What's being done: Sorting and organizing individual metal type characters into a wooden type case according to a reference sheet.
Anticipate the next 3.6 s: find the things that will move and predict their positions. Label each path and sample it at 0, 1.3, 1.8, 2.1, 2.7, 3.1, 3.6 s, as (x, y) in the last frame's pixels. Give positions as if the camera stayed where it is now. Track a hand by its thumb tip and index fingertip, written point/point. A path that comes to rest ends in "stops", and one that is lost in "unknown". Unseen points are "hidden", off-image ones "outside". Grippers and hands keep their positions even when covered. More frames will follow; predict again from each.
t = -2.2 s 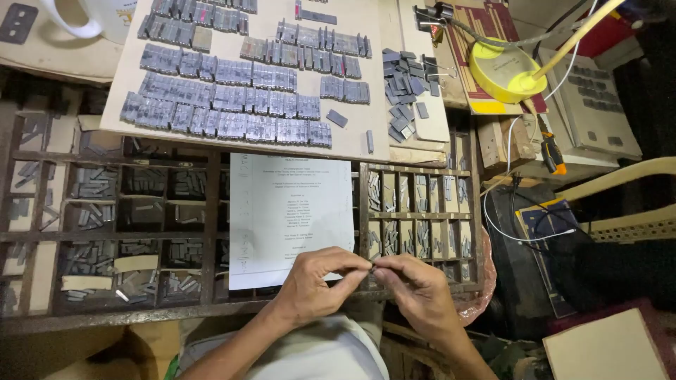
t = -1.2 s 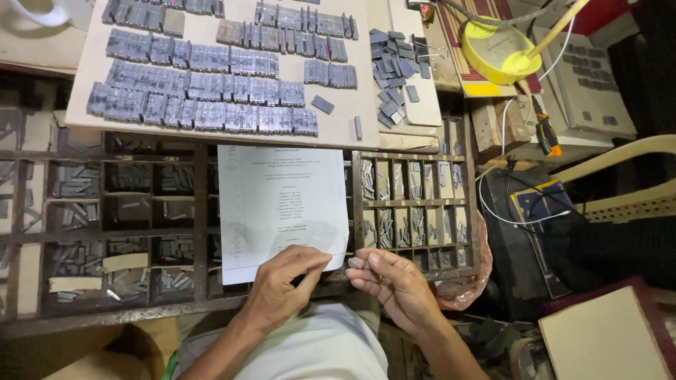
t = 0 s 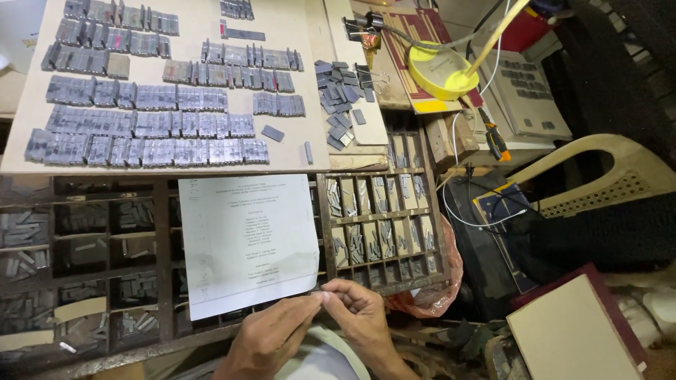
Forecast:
flat metal spacer: hidden hidden (326, 281) (315, 292) (308, 296) (306, 299) (305, 302)
left hand: (320, 318)/(320, 296) (295, 304)/(302, 291) (301, 303)/(294, 277) (303, 305)/(295, 279) (304, 307)/(295, 282) stops
right hand: (323, 297)/(318, 289) (353, 250)/(343, 237) (334, 281)/(330, 273) (324, 293)/(320, 292) (317, 299)/(302, 299) (316, 303)/(303, 301) (314, 310)/(304, 304)

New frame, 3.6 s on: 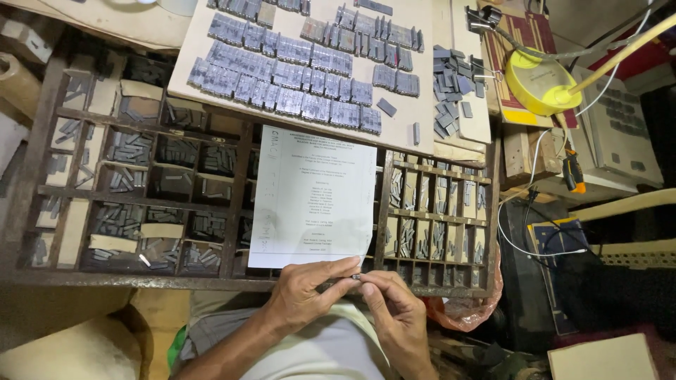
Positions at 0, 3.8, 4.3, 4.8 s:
right hand: (366, 288)/(356, 279) outside outside (472, 11)/(468, 39)

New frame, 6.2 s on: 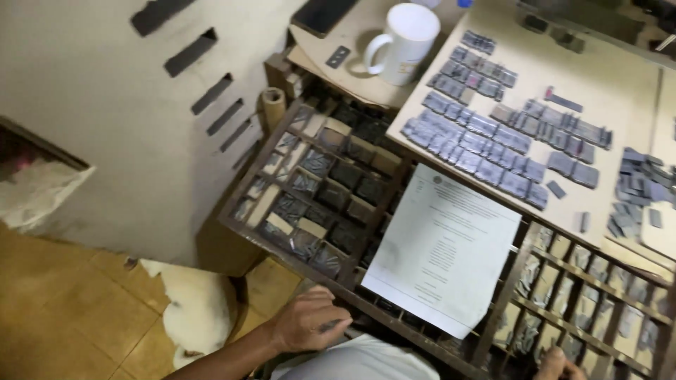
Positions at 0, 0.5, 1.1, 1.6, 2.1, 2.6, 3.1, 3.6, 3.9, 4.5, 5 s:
small stack of metal type: (330, 325) (301, 242) (302, 246) (302, 249) (354, 276) (423, 312) (437, 308) hidden hidden hidden hidden
thin metal type piece: hidden hidden hidden hidden hidden (467, 337) (446, 316) (455, 327) hidden hidden hidden
left hand: (351, 321)/(351, 320) (302, 250)/(306, 241) (286, 237)/(287, 234) (304, 251)/(306, 245) (297, 251)/(302, 248) (414, 314)/(430, 306) (435, 313)/(445, 293) (438, 364)/(455, 323) (449, 364)/(449, 320) (419, 317)/(436, 313) (470, 337)/(499, 327)

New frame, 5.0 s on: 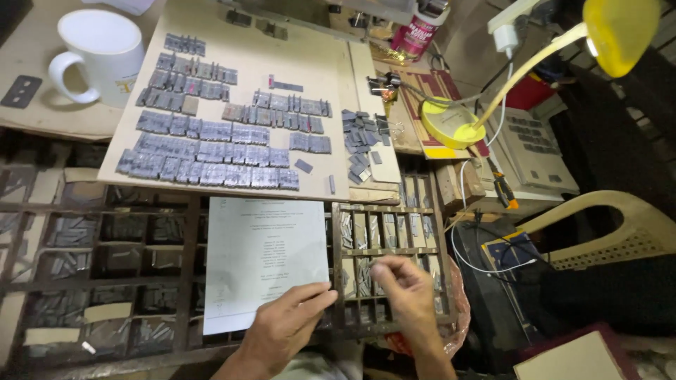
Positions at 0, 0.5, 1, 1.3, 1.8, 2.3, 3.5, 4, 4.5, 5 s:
small stack of metal type: hidden hidden hidden hidden (338, 287) (340, 334) hidden hidden hidden hidden
thin metal type piece: hidden hidden (370, 228) (372, 261) (371, 279) (344, 333) hidden hidden hidden hidden
left hand: (319, 312)/(333, 291) (303, 330)/(323, 311) (309, 329)/(315, 311) (315, 317)/(322, 295) (335, 299)/(337, 278) (338, 341)/(347, 317) unknown
right hand: (376, 270)/(372, 268) (365, 270)/(358, 261) (369, 236)/(368, 233) (376, 266)/(371, 258) (374, 287)/(376, 267) (344, 337)/(336, 308) (410, 209)/(407, 199) (396, 194)/(403, 185) (418, 209)/(416, 189) (397, 240)/(395, 229)

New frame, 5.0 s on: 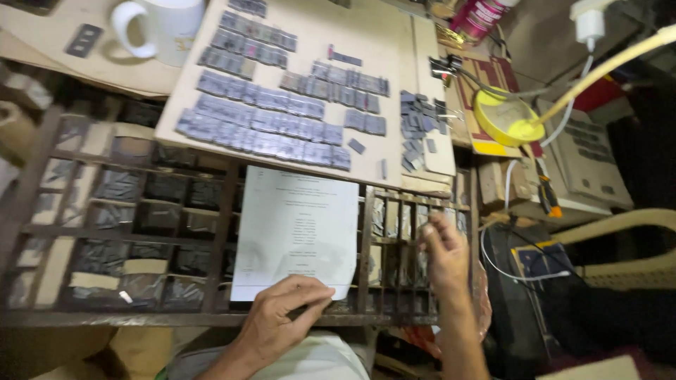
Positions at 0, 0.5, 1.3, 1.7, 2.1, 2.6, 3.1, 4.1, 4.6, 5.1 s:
small stack of metal type: hidden (372, 287) (363, 291) hidden hidden hidden hidden (370, 300) hidden hidden
thin metal type piece: (428, 224) (384, 286) (371, 292) hidden hidden hidden hidden hidden hidden hidden
thin metal type piece: hidden hidden hidden hidden hidden (424, 277) (398, 283) (377, 301) (374, 300) hidden
left hand: (329, 304)/(336, 291) (367, 299)/(375, 277) (365, 302)/(366, 273) (336, 312)/(346, 300) (328, 314)/(337, 301) (330, 312)/(339, 300) (331, 310)/(339, 298) (367, 310)/(371, 288) (358, 350)/(371, 302) (342, 315)/(358, 301)
right hand: (427, 230)/(426, 219) (396, 290)/(394, 277) (383, 310)/(377, 291) (438, 295)/(433, 286) (437, 279)/(436, 269) (428, 281)/(432, 276) (402, 289)/(403, 278) (386, 311)/(383, 299) (378, 311)/(369, 306) (441, 227)/(443, 224)

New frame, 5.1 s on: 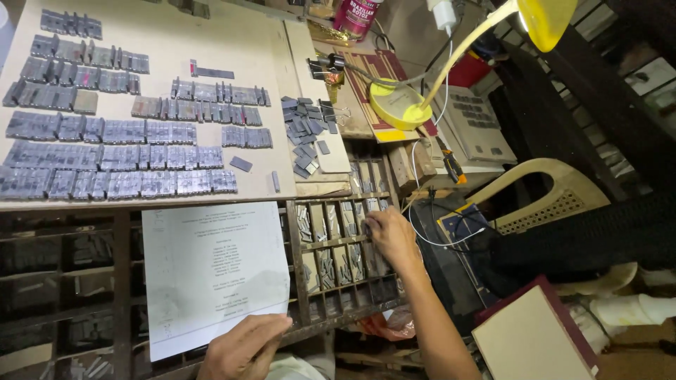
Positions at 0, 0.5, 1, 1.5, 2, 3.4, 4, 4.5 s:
small stack of metal type: hidden hidden (318, 298) (301, 308) hidden (316, 312) (301, 329) (281, 328)
thin metal type piece: (368, 216) (377, 220) (324, 289) (324, 300) (307, 306) hidden hidden hidden
thin metal type piece: hidden hidden hidden hidden hidden (353, 297) (307, 323) hidden
left hand: (280, 340)/(292, 321) (275, 329)/(280, 312) (315, 321)/(322, 289) (299, 319)/(302, 291) (304, 332)/(305, 308) (313, 328)/(316, 304) (294, 350)/(301, 325) (276, 339)/(281, 322)
right hand: (367, 221)/(368, 217) (373, 225)/(370, 228) (327, 297)/(323, 283) (332, 302)/(325, 299) (314, 314)/(305, 308) (362, 299)/(358, 294) (317, 318)/(307, 319) (318, 290)/(316, 290)

